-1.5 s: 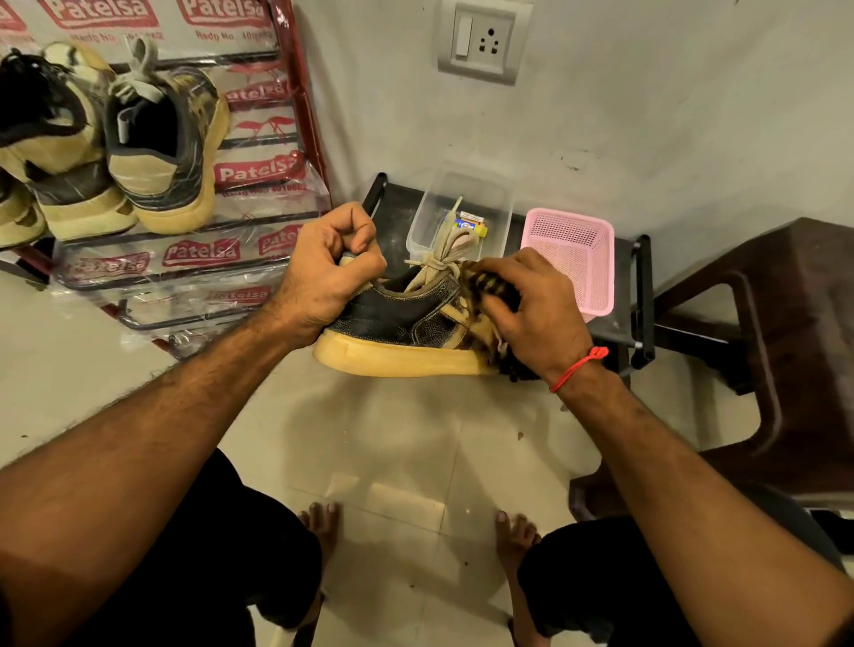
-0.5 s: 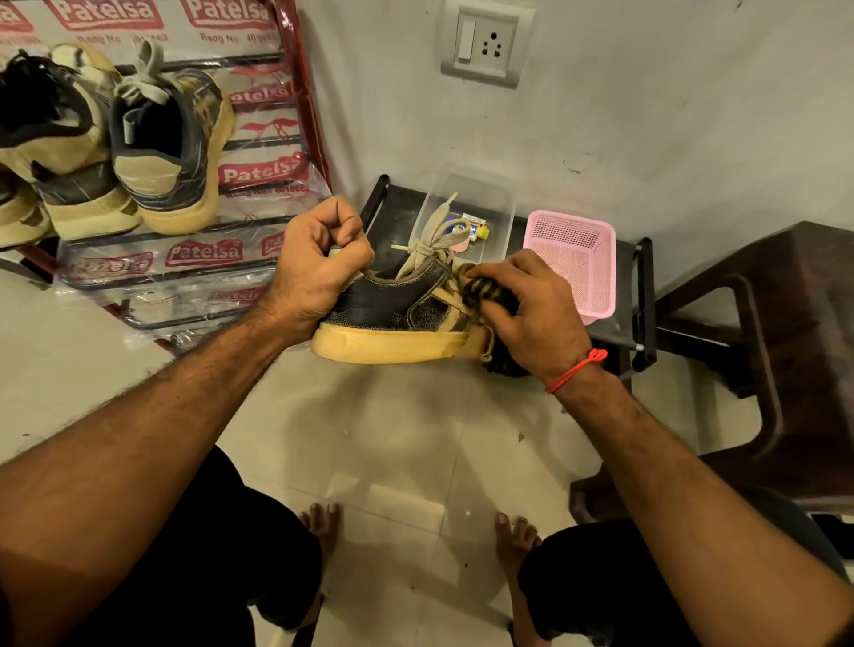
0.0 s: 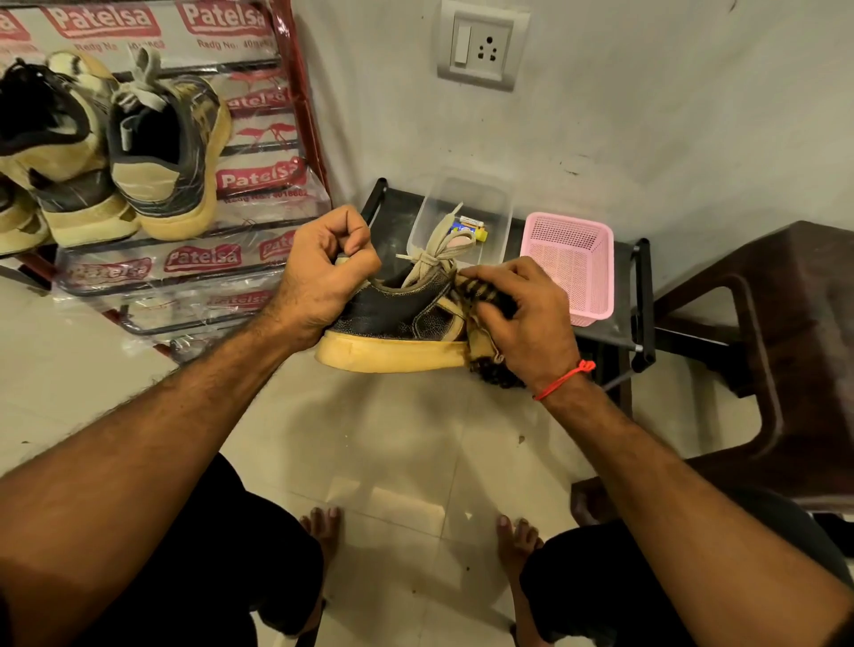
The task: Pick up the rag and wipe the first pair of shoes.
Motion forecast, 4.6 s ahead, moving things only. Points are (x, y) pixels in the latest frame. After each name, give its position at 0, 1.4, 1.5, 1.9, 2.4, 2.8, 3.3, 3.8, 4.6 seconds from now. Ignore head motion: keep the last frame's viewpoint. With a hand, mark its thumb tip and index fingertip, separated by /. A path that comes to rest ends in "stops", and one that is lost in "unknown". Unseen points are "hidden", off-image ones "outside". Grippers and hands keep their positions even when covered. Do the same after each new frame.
grey sneaker with yellow sole: (420, 313) (416, 341) (427, 338) (421, 334) (431, 325) (433, 324) (436, 309) (409, 323) (393, 367)
dark striped rag: (486, 317) (444, 319) (482, 289) (478, 297) (486, 310) (490, 325) (504, 306) (440, 315) (415, 353)
left hand: (378, 261)/(359, 255) (435, 268)/(436, 239) (432, 261)/(421, 227) (420, 251)/(406, 223) (412, 243)/(394, 220) (423, 255)/(416, 222) (423, 257)/(436, 212) (374, 231)/(392, 204) (394, 259)/(427, 240)
right hand: (476, 301)/(464, 266) (458, 310)/(450, 271) (477, 288)/(474, 252) (469, 300)/(462, 263) (470, 291)/(465, 259) (480, 270)/(485, 251) (502, 249)/(510, 231) (435, 318)/(429, 287) (426, 325)/(415, 296)

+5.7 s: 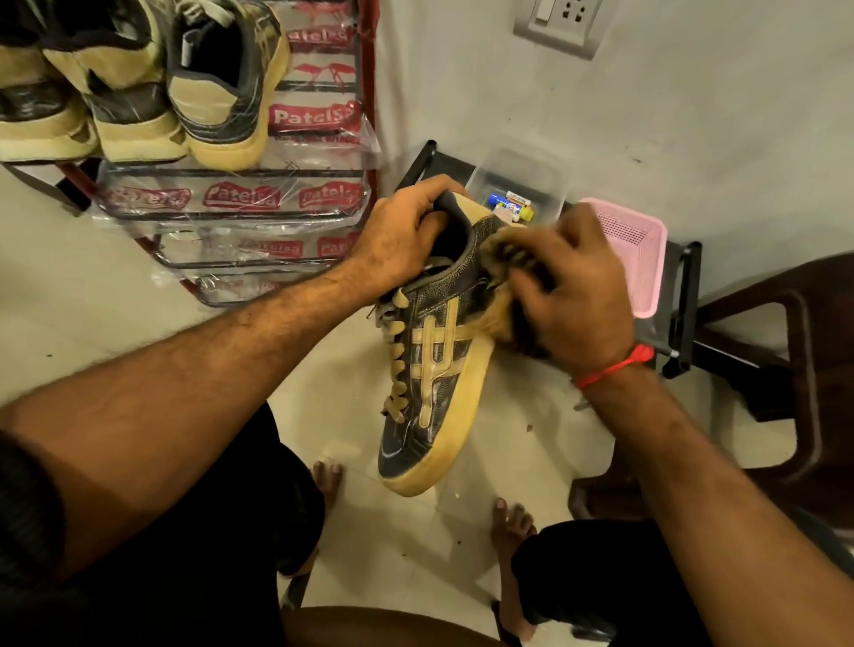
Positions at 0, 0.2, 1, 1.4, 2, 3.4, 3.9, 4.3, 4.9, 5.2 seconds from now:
grey sneaker with yellow sole: (438, 336) (429, 332) (419, 339) (450, 333) (438, 346) (411, 365) (391, 339) (393, 337) (387, 347) (404, 366)
dark striped rag: (507, 296) (476, 322) (488, 335) (517, 320) (507, 343) (497, 317) (431, 391) (450, 467) (453, 447) (512, 304)
left hand: (440, 213)/(466, 201) (433, 214)/(456, 203) (428, 221)/(445, 210) (430, 218)/(440, 199) (444, 219)/(450, 205) (449, 245)/(462, 231) (425, 234)/(430, 228) (424, 232)/(429, 227) (432, 240)/(438, 233) (442, 248)/(451, 240)
right hand: (510, 261)/(500, 233) (468, 306)/(461, 276) (468, 316)/(462, 285) (504, 272)/(492, 252) (494, 275)/(488, 254) (484, 272)/(477, 249) (431, 360)/(409, 335) (411, 403)/(386, 379) (419, 364)/(399, 341) (505, 260)/(502, 241)

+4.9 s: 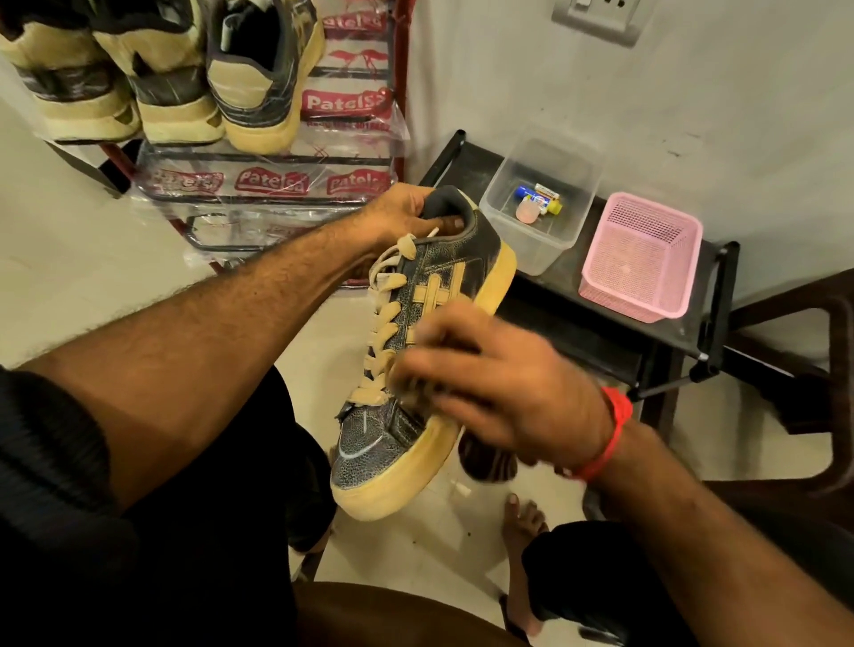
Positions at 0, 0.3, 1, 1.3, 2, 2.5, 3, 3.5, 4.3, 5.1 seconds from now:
grey sneaker with yellow sole: (407, 334) (423, 353) (449, 335) (464, 325) (487, 323) (437, 304) (423, 253) (467, 246) (479, 253) (461, 227)
dark striped rag: (470, 434) (536, 295) (542, 330) (586, 404) (576, 398) (554, 313) (481, 313) (546, 267) (567, 288) (519, 321)
left hand: (457, 227)/(464, 221) (466, 236)/(476, 229) (450, 226)/(453, 220) (428, 210)/(423, 204) (510, 252)/(477, 250) (482, 243)/(453, 248) (438, 164)/(421, 193) (450, 153)/(447, 195) (476, 157)/(449, 207) (459, 139)/(436, 171)
right hand: (439, 349)/(420, 325) (530, 250)/(528, 230) (517, 259)/(522, 243) (503, 298)/(498, 287) (499, 303)/(522, 327) (544, 228)/(544, 214) (472, 331)/(465, 296) (551, 247)/(551, 235) (585, 242)/(583, 235) (519, 301)/(530, 262)

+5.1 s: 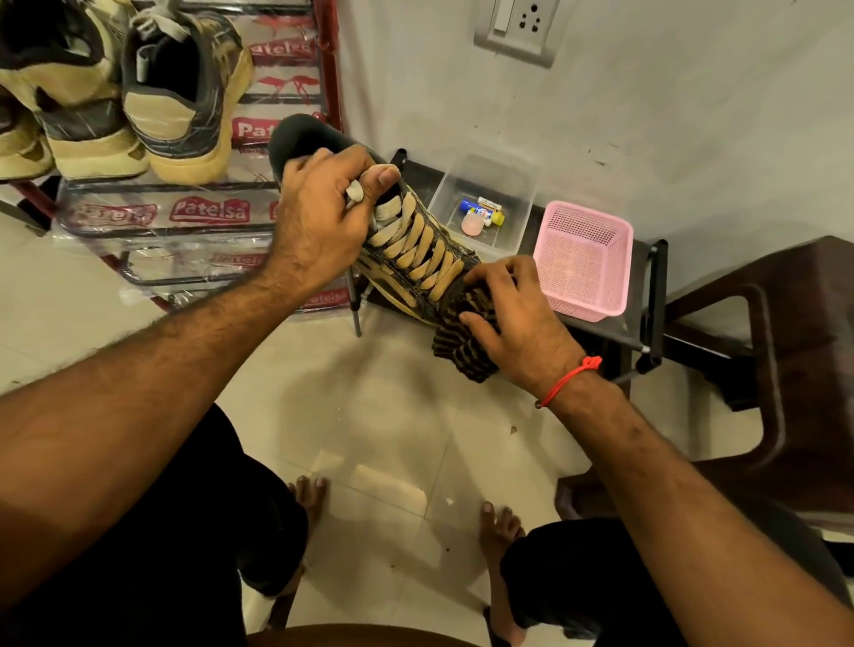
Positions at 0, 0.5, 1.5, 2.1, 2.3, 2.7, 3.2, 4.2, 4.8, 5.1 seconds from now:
grey sneaker with yellow sole: (400, 247) (389, 260) (392, 276) (390, 280) (399, 275) (392, 279) (393, 290) (390, 312) (393, 323) (390, 321)
dark striped rag: (467, 334) (453, 330) (432, 343) (412, 377) (464, 325) (436, 344) (499, 311) (377, 397) (475, 295) (463, 309)
left hand: (388, 163)/(371, 194) (391, 175)/(374, 190) (394, 163)/(368, 195) (389, 167)/(369, 201) (379, 159)/(361, 192) (382, 172)/(364, 206) (376, 169)/(353, 214) (410, 216)/(401, 252) (411, 221)/(391, 245) (403, 209)/(383, 234)
right hand: (465, 314)/(472, 275) (464, 288)/(461, 266) (429, 326)/(439, 301) (419, 343)/(431, 318) (457, 309)/(473, 290) (438, 324)/(451, 301) (498, 293)/(505, 271) (371, 412)/(354, 391) (470, 282)/(467, 264) (454, 294)/(454, 272)

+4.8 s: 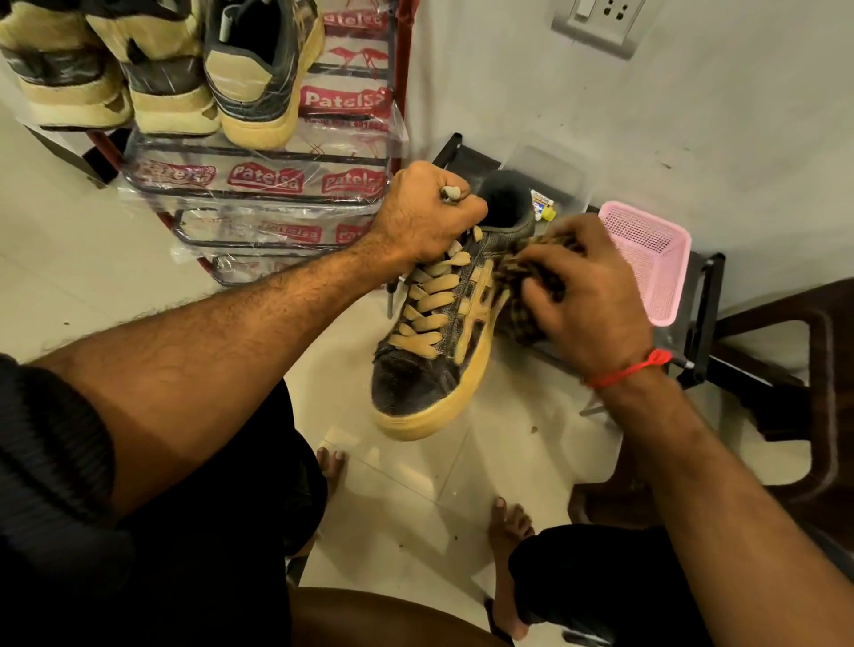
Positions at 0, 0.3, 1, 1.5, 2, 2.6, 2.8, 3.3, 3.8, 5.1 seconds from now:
grey sneaker with yellow sole: (443, 307) (441, 304) (449, 313) (451, 304) (412, 355) (441, 346) (456, 351) (503, 272) (513, 261) (532, 241)
dark striped rag: (531, 287) (517, 300) (572, 270) (574, 270) (560, 280) (516, 327) (520, 320) (551, 282) (556, 280) (503, 294)
left hand: (473, 205)/(452, 227) (468, 192)/(447, 215) (478, 209)/(448, 233) (471, 195)/(440, 229) (456, 302)/(435, 290) (469, 292)/(419, 296) (467, 299)/(420, 301) (487, 238)/(473, 264) (525, 231)/(506, 237) (491, 222)/(484, 244)
right hand: (528, 273)/(526, 255) (511, 284)/(514, 262) (591, 242)/(597, 230) (587, 248)/(594, 236) (561, 244)/(576, 242) (506, 292)/(517, 282) (513, 285)/(525, 276) (550, 249)/(566, 233) (565, 247)/(582, 230) (521, 283)/(514, 257)

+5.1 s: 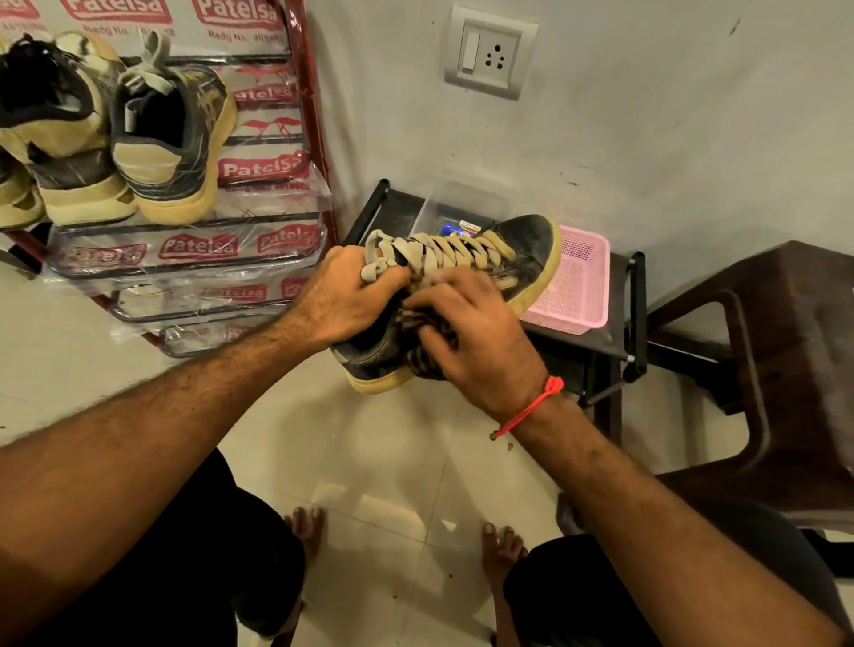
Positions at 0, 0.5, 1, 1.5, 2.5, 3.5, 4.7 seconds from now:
grey sneaker with yellow sole: (447, 273) (454, 296) (438, 273) (441, 291) (453, 276) (412, 280) (403, 314)
dark striped rag: (427, 327) (552, 276) (453, 310) (480, 300) (363, 373) (428, 313) (437, 292)
left hand: (404, 262)/(405, 282) (421, 268)/(404, 290) (400, 254)/(397, 277) (417, 261)/(417, 284) (404, 243)/(405, 272) (387, 234)/(390, 248) (387, 245)/(386, 259)
right hand: (442, 314)/(430, 291) (576, 243)/(579, 230) (446, 304)/(440, 285) (483, 286)/(478, 265) (380, 368)/(365, 354) (409, 352)/(405, 287) (423, 328)/(427, 280)

